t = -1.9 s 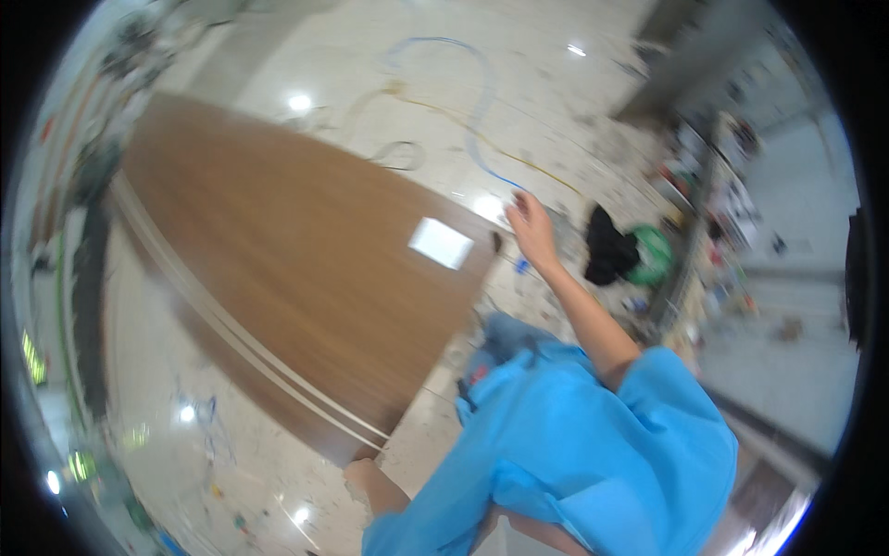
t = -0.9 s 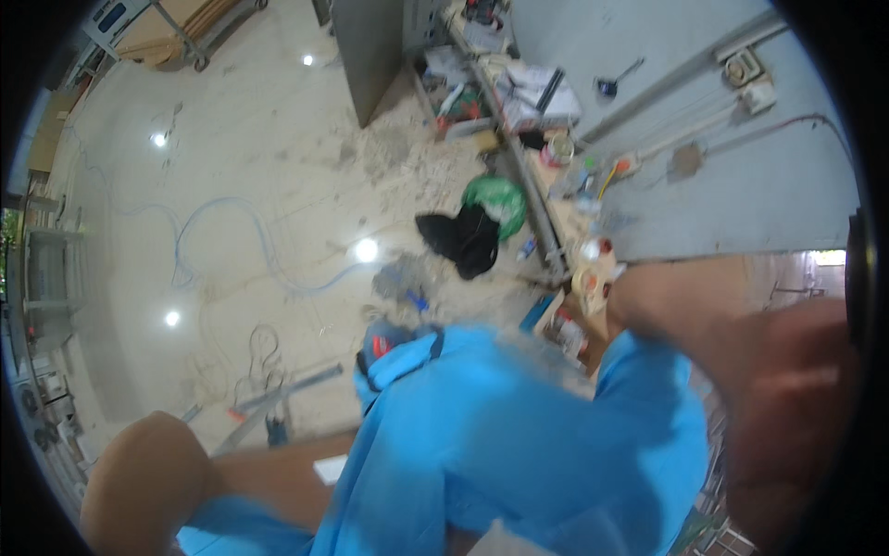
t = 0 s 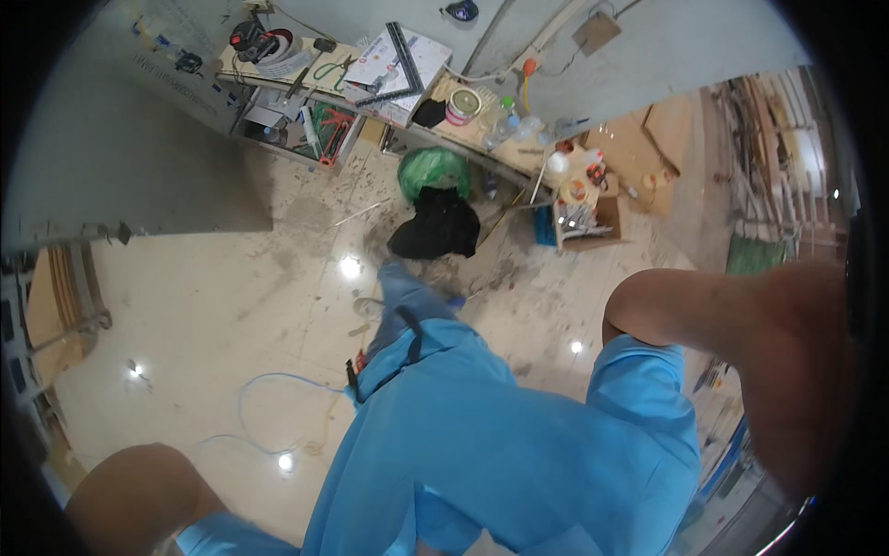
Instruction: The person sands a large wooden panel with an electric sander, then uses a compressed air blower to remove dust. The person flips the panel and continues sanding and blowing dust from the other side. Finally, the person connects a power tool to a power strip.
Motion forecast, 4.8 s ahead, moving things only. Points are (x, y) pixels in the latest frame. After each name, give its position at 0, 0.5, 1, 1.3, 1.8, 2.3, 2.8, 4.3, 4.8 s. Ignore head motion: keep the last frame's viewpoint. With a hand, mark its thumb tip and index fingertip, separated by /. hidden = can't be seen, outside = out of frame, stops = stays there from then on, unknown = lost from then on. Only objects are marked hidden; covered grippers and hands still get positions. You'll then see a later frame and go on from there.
black and red battery pack: (261, 46) (261, 46) (261, 46) (261, 46) (261, 46) (261, 46) (261, 46) (261, 46) (279, 57)

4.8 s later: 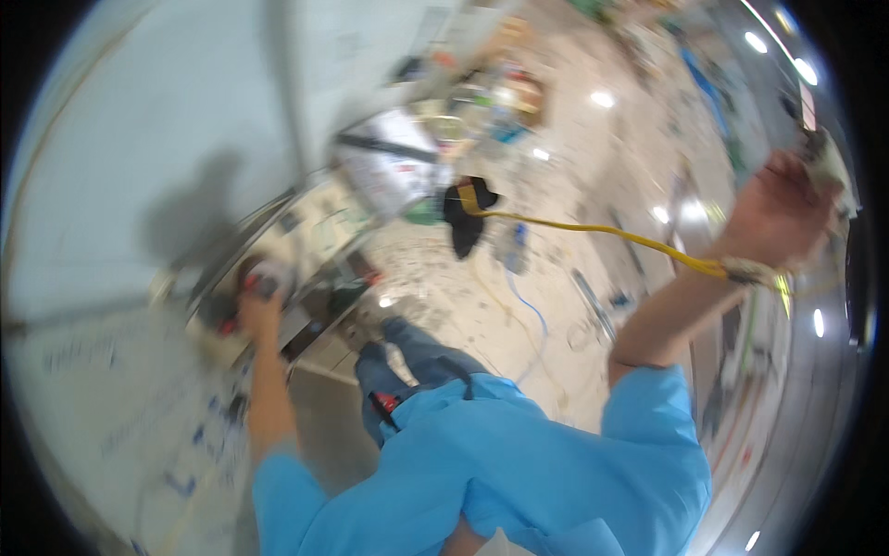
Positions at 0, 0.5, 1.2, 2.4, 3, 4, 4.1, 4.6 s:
cream mini motor drill with yellow cable: (825, 164) (753, 419) (687, 502) (680, 504) (705, 463) (703, 418) (705, 419) (722, 430)
black and red battery pack: (264, 282) (259, 288) (596, 330) (697, 395) (694, 387) (704, 398) stops
left hand: (277, 294)/(246, 298) (282, 297)/(251, 299) (599, 340)/(594, 316) (696, 402)/(699, 389) (694, 395)/(697, 381) (707, 415)/(701, 420) (709, 416)/(702, 421) (726, 424)/(720, 432)
right hand: (831, 199)/(819, 170) (756, 415)/(758, 417) (692, 490)/(691, 504) (682, 497)/(680, 506) (707, 458)/(709, 465) (698, 428)/(699, 426) (694, 429)/(693, 427) (663, 415)/(653, 417)

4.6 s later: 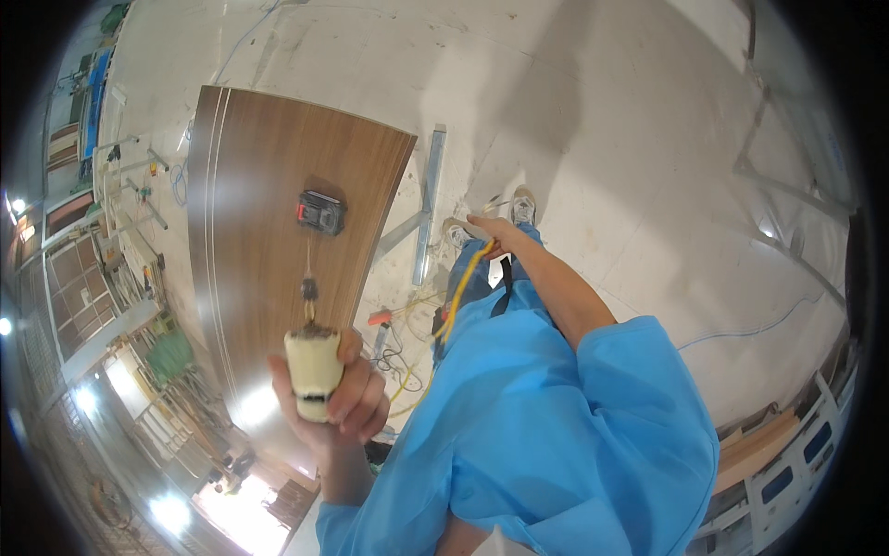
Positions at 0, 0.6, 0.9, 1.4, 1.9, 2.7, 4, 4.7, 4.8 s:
cream mini motor drill with yellow cable: (314, 368) (247, 361) (269, 317) (294, 249) (296, 249) (293, 234) (309, 235) stops
left hand: (262, 351)/(334, 357) (240, 363)/(245, 343) (261, 304)/(266, 304) (295, 233)/(300, 221) (305, 232)/(305, 226) (305, 230)/(294, 221) (300, 222)/(310, 216) (309, 217)/(317, 215) (309, 217)/(317, 214)
right hand: (466, 216)/(481, 236) (495, 157)/(493, 164) (425, 191)/(443, 203) (331, 233)/(349, 256) (332, 235)/(325, 227) (326, 234)/(325, 210) (339, 217)/(333, 199) (354, 191)/(346, 171) (353, 194)/(340, 179)

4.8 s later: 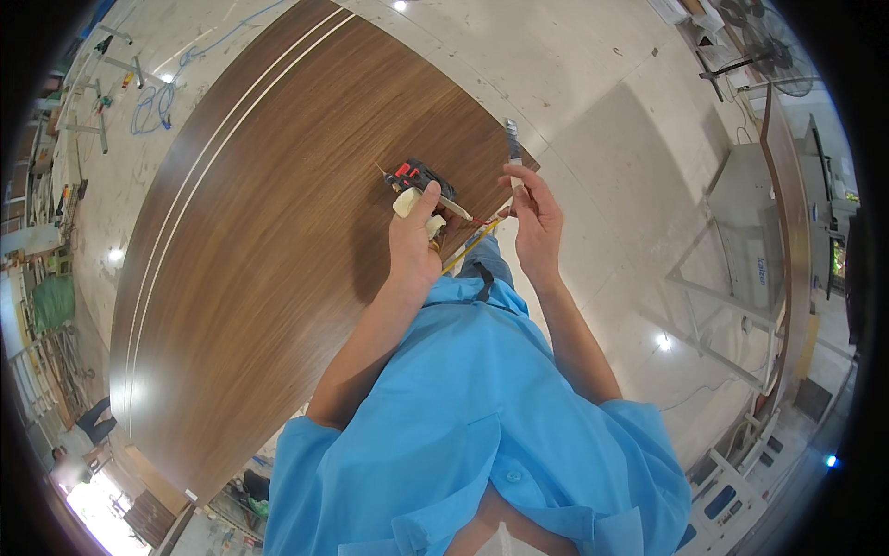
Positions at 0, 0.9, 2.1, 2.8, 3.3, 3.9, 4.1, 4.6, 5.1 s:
cream mini motor drill with yellow cable: (415, 210) (415, 199) (363, 188) (372, 186) stops
left hand: (431, 186)/(429, 189) (429, 174)/(427, 182) (386, 174)/(378, 185) (393, 174)/(383, 186) stops
right hand: (517, 188)/(510, 167) (510, 229)/(496, 218) (469, 226)/(474, 221) (463, 231)/(466, 227) (449, 232)/(453, 230) (456, 215)/(470, 212) (454, 210)/(470, 207) (475, 229)/(480, 231) (473, 229)/(477, 227)

